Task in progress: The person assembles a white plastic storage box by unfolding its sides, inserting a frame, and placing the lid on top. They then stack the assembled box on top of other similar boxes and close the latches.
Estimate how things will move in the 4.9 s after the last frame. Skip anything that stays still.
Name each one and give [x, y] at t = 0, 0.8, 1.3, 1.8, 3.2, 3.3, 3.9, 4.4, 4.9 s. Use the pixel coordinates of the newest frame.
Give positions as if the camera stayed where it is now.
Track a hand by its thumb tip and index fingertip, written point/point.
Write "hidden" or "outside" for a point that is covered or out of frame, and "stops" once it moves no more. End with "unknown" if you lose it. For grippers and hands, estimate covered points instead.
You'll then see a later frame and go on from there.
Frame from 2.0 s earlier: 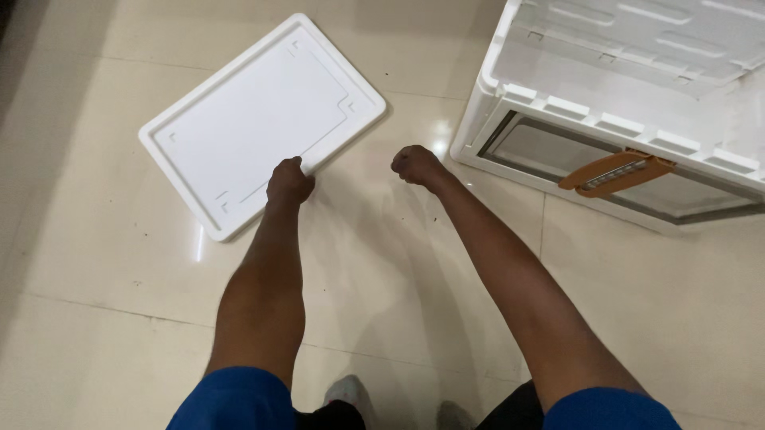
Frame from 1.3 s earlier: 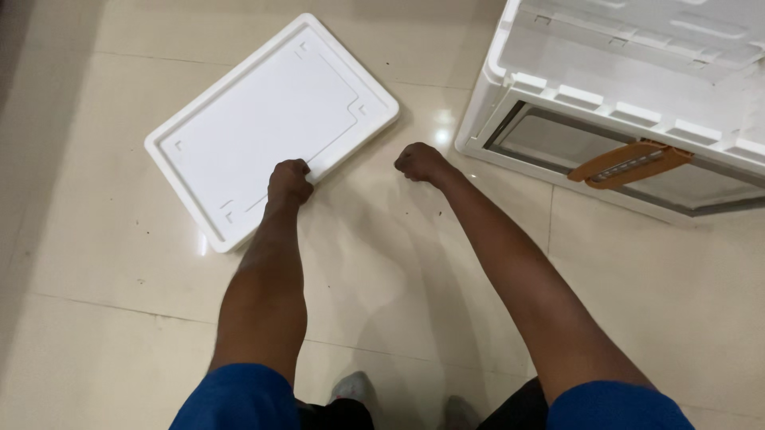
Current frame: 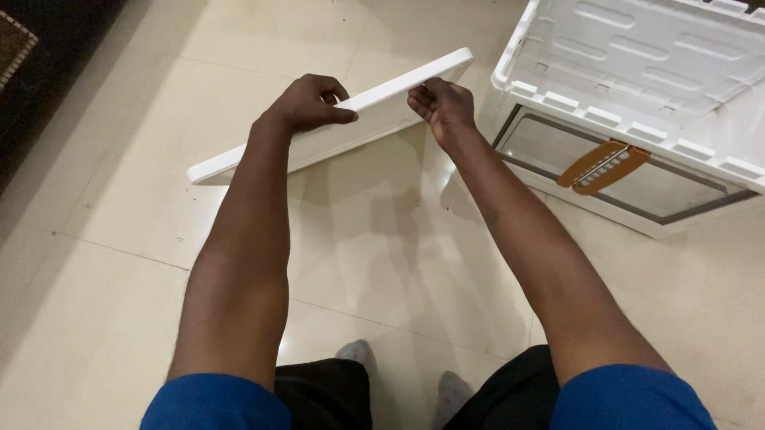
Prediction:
white plastic box lid: [331, 129] [328, 116] [331, 123] [327, 111] [276, 88] [285, 109] [318, 182] [331, 178] [331, 178]
white rectangular plastic rim frame: hidden [330, 123] [331, 128] [344, 147] [431, 84] [468, 55] outside outside [724, 10]
left hand: [352, 119]/[340, 107] [351, 100]/[345, 89] [350, 105]/[344, 97] [347, 96]/[335, 86] [296, 74]/[280, 76] [309, 87]/[295, 92] [392, 153]/[378, 144] [473, 30]/[470, 33] [501, 57]/[497, 39]
right hand: [429, 81]/[423, 83] [419, 67]/[418, 74] [416, 77]/[414, 87] [426, 94]/[424, 106] [537, 5]/[535, 5] outside outside outside outside

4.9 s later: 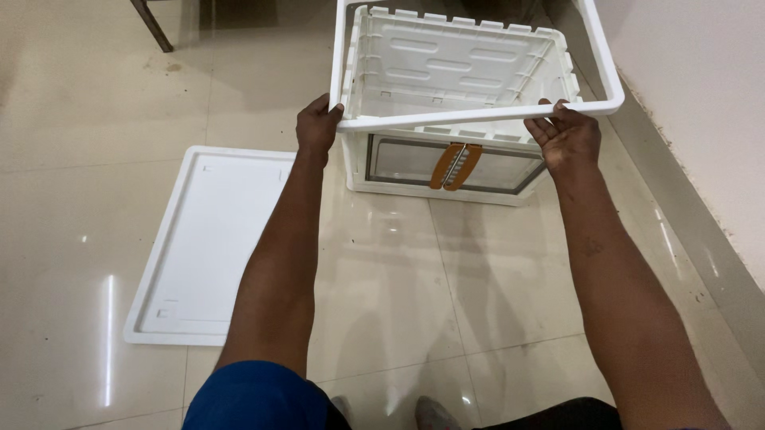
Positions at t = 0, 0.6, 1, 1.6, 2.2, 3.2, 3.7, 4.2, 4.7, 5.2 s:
white rectangular plastic rim frame: [472, 50] [474, 64] [476, 72] [474, 77] [482, 85] [471, 95] [477, 92] [482, 92] [475, 86] [479, 68]
left hand: [342, 106]/[335, 94] [352, 105]/[346, 94] [357, 107]/[348, 98] [358, 106]/[347, 99] [358, 109]/[356, 109] [344, 124]/[343, 112] [353, 120]/[351, 113] [357, 118]/[355, 121] [357, 98]/[350, 86] [366, 84]/[367, 71]
right hand: [560, 110]/[558, 104] [562, 119]/[566, 113] [559, 123]/[561, 116] [552, 128]/[545, 138] [591, 143]/[591, 143] [567, 157]/[572, 161] [575, 153]/[572, 149] [580, 150]/[578, 141] [572, 125]/[574, 120] [574, 109]/[574, 97]

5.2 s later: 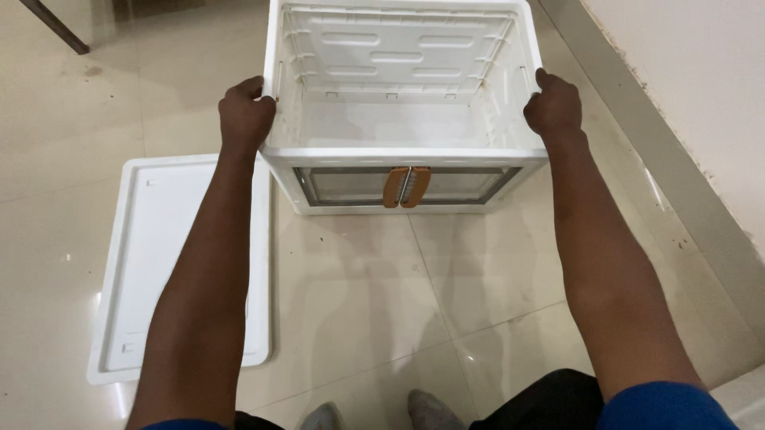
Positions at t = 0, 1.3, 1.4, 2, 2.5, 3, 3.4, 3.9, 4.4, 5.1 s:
white plastic box lid: [186, 262] [186, 262] [186, 262] [186, 262] [186, 262] [186, 262] [173, 273] [188, 249] [186, 248] [180, 256]
white rectangular plastic rim frame: [403, 74] [402, 124] [401, 123] [399, 96] stops
left hand: [265, 102]/[265, 82] [277, 79]/[271, 33] [276, 76]/[272, 31] [243, 124]/[244, 118] [135, 262]/[152, 261] [181, 366]/[146, 397] [185, 362]/[162, 384] [188, 339]/[165, 362] [191, 338]/[167, 359] [193, 347]/[162, 369]
right hand: [540, 97]/[540, 82] [480, 80]/[505, 43] [481, 80]/[503, 42] [438, 118]/[449, 86] [291, 161]/[291, 150] [276, 163]/[271, 162] [272, 164]/[266, 162] [251, 219]/[241, 203] [266, 272]/[271, 270] [244, 307]/[260, 310]

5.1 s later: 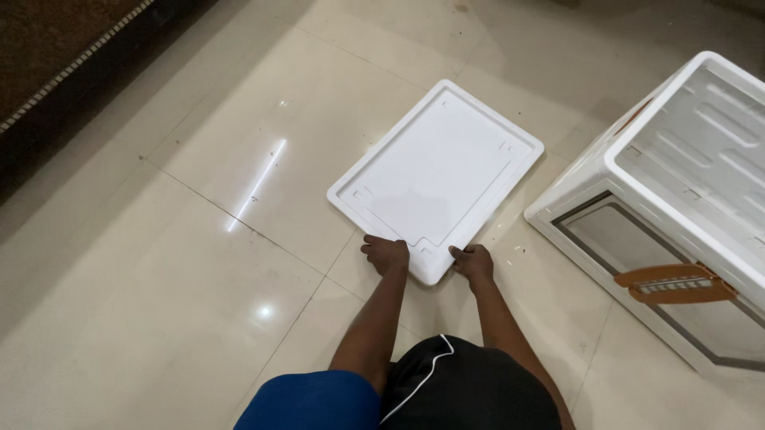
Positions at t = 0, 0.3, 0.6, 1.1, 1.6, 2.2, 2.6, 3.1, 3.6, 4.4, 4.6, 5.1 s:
white plastic box lid: [436, 177] [438, 174] [437, 165] [464, 118] [711, 37] outside outside outside outside outside outside outside
left hand: [398, 245]/[370, 242] [399, 230]/[371, 236] [413, 227]/[391, 227] [436, 212]/[417, 193] [551, 166]/[530, 130] [727, 140]/[736, 128] [717, 166]/[711, 156] [680, 176]/[664, 164] [668, 168]/[630, 149] [632, 164]/[606, 158] [630, 166]/[605, 162] [623, 167]/[607, 162]
right hand: [450, 247]/[456, 258] [458, 238]/[460, 240] [459, 221]/[470, 211] [487, 185]/[500, 169] outside outside outside outside/[755, 274] outside/[756, 267] outside outside outside

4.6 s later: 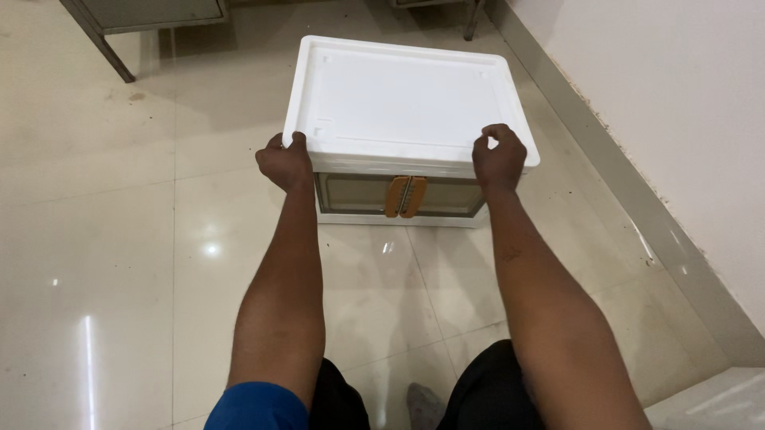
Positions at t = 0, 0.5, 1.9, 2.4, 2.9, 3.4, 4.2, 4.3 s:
white plastic box lid: [409, 99] [404, 96] [369, 85] [373, 88] [376, 87] [374, 84] [394, 86] [394, 86]
left hand: [300, 133]/[288, 140] [293, 137]/[285, 140] [333, 137]/[330, 153] [347, 151]/[333, 138] [357, 153]/[359, 137] [322, 159]/[319, 134] [319, 75]/[316, 78] [312, 69]/[312, 74]
right hand: [483, 139]/[487, 134] [520, 156]/[539, 153] [476, 145]/[486, 134] [411, 150]/[411, 136] [398, 148]/[395, 139] [427, 160]/[438, 130] [406, 87]/[407, 80] [402, 84]/[403, 97]

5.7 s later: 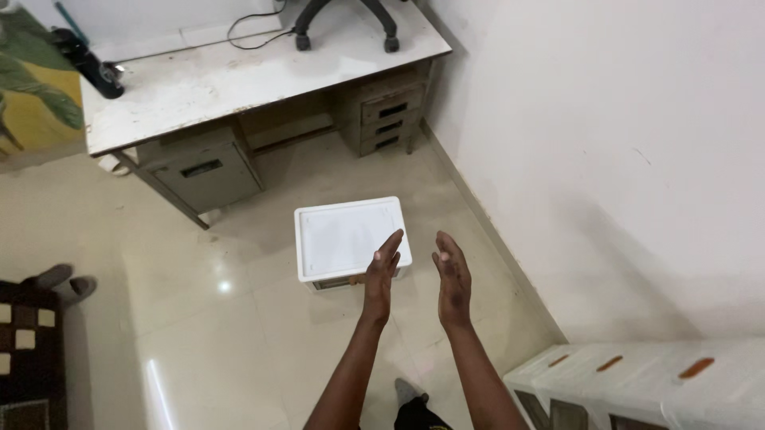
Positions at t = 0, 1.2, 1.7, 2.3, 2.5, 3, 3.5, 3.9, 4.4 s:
left hand: [375, 253]/[395, 232] outside outside outside outside outside outside outside outside
right hand: [446, 254]/[444, 234] outside outside unknown

